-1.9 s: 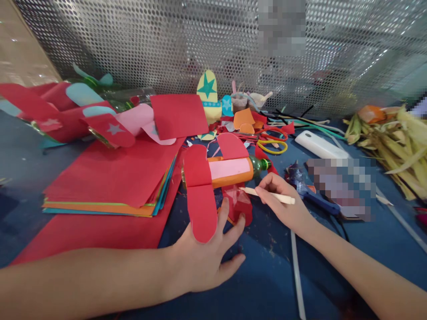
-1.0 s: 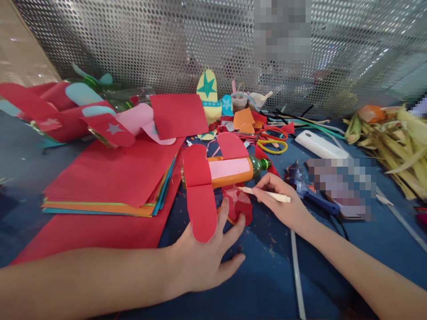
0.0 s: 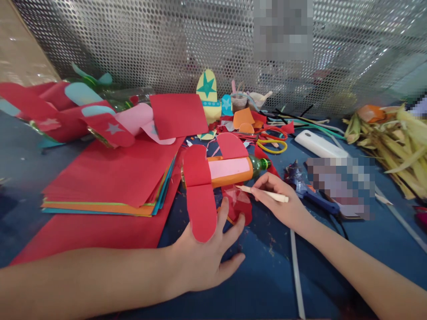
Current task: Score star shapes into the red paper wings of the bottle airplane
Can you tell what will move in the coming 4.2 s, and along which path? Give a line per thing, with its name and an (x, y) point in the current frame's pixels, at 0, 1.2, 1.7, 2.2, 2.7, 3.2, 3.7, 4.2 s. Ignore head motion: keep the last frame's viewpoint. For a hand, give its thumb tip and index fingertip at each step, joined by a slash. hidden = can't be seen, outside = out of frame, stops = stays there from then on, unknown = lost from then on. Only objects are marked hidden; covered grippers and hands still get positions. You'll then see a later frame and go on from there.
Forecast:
right hand: (252, 189)/(258, 193) (250, 190)/(257, 193) (252, 188)/(258, 192) (258, 188)/(264, 193) (257, 186)/(262, 191) (259, 183)/(262, 194) (254, 189)/(258, 194) (252, 191)/(258, 195)

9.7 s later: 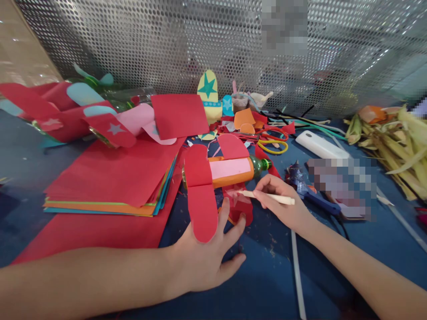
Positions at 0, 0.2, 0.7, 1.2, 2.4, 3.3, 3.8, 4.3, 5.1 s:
cream-colored pen: (267, 196) (267, 198) (259, 198) (259, 198) (262, 199) (259, 196) (257, 197) stops
right hand: (253, 192)/(259, 196) (255, 194)/(258, 198) (248, 197)/(252, 198) (249, 197)/(253, 199) (250, 196)/(256, 200) (249, 193)/(254, 195) (247, 196)/(251, 195) stops

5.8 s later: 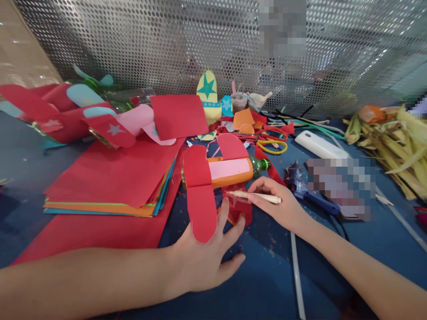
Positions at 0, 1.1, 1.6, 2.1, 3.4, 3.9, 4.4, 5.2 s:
cream-colored pen: (256, 196) (259, 196) (262, 196) (260, 196) (269, 199) stops
right hand: (248, 195)/(250, 195) (251, 194)/(254, 197) (252, 192)/(258, 197) (251, 191)/(257, 196) (255, 194)/(265, 199) stops

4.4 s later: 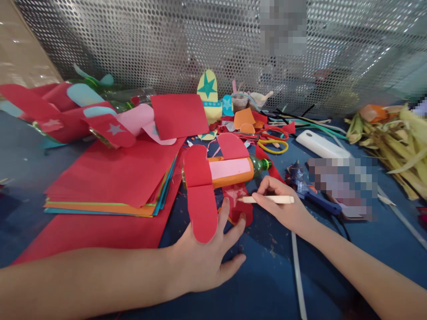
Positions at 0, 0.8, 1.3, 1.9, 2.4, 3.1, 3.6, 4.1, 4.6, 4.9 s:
cream-colored pen: (267, 199) (268, 199) (266, 201) (266, 199) (274, 193) (270, 196) (269, 196) (269, 197) (274, 195) (274, 195)
right hand: (253, 194)/(262, 200) (253, 193)/(263, 200) (252, 195)/(261, 201) (251, 194)/(260, 200) (261, 188)/(270, 195) (256, 190)/(265, 198) (255, 192)/(265, 199) (256, 191)/(264, 198) (260, 190)/(270, 197) (262, 190)/(272, 196)

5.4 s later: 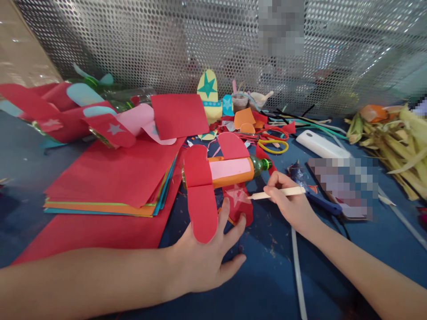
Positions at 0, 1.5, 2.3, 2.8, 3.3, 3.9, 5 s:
cream-colored pen: (277, 193) (269, 195) stops
right hand: (263, 187)/(272, 195) (254, 189)/(263, 196) stops

